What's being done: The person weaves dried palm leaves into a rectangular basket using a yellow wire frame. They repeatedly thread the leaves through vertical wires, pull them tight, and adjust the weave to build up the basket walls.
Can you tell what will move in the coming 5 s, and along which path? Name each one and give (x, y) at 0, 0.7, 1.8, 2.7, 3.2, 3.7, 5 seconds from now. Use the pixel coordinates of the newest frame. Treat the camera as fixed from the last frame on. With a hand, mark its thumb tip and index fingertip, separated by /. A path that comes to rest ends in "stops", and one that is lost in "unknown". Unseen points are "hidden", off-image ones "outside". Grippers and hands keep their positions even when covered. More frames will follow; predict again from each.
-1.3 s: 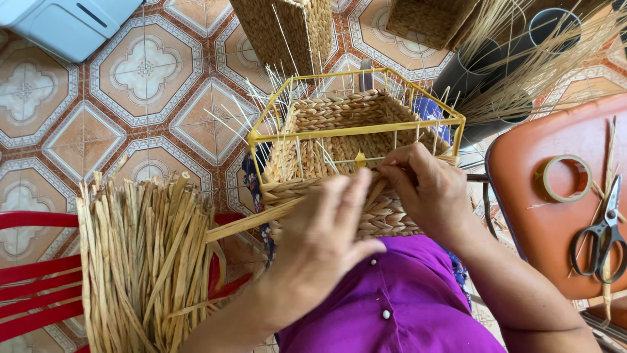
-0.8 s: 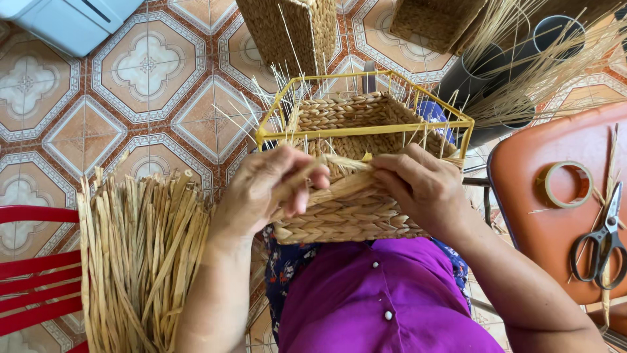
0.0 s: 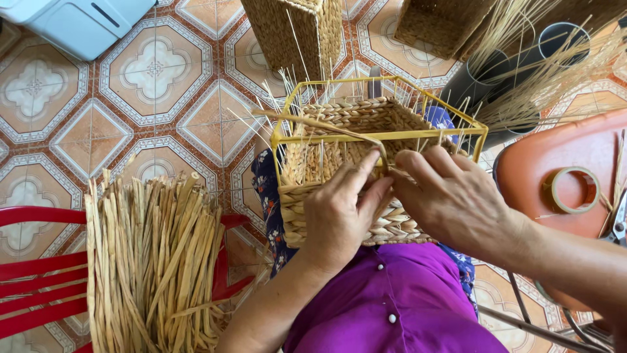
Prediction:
short thin dried leaf strand: (328, 127) (359, 250) (377, 254) (354, 243) (397, 224) hidden hidden
left hand: (391, 179)/(376, 147) (388, 193)/(388, 181) (388, 189)/(386, 171) (386, 201)/(377, 186) (381, 197)/(374, 184) (369, 191)/(362, 173) (367, 179)/(358, 170)
right hand: (405, 196)/(399, 176) (417, 67)/(402, 71) (383, 166)/(373, 174) (386, 174)/(379, 170) (384, 176)/(363, 180) (377, 137)/(372, 142) (383, 168)/(366, 170)

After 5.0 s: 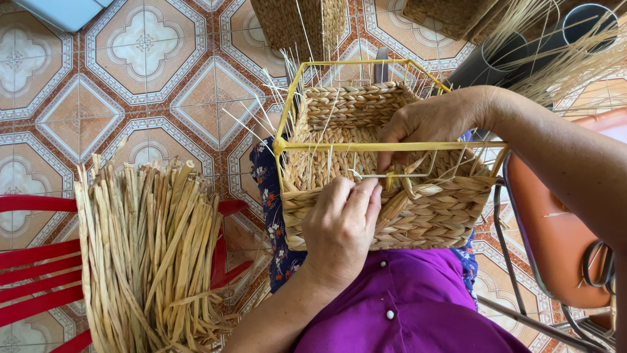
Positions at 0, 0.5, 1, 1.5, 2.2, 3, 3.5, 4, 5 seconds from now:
short thin dried leaf strand: hidden (365, 229) (342, 234) (304, 230) (279, 203) hidden hidden hidden (370, 235)
long wide dried leaf strand: (391, 211) (391, 211) (391, 211) (391, 211) (391, 211) (342, 197) (341, 184) (269, 229) (261, 213)
left hand: (380, 189)/(371, 180) (345, 251)/(332, 257) (331, 208)/(349, 184) (323, 223)/(338, 217) (283, 207)/(285, 198) (333, 218)/(315, 207) (320, 194)/(315, 175) (371, 200)/(368, 192) (336, 196)/(323, 172)
right hand: (395, 174)/(375, 173) (398, 129)/(372, 122) (439, 200)/(448, 193) (416, 187)/(417, 175) (480, 148)/(481, 141) (392, 194)/(382, 169) (390, 186)/(387, 164) (396, 173)/(394, 159) (386, 180)/(385, 167)

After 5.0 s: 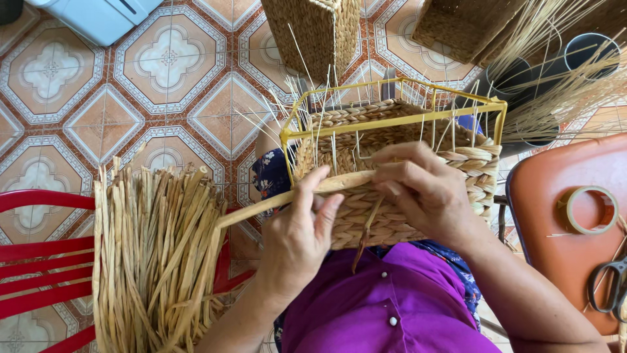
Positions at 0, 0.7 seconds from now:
short thin dried leaf strand: (366, 231) (325, 276)
left hand: (337, 195)/(326, 172) (362, 201)/(371, 170)
right hand: (384, 180)/(383, 168) (403, 181)/(396, 164)

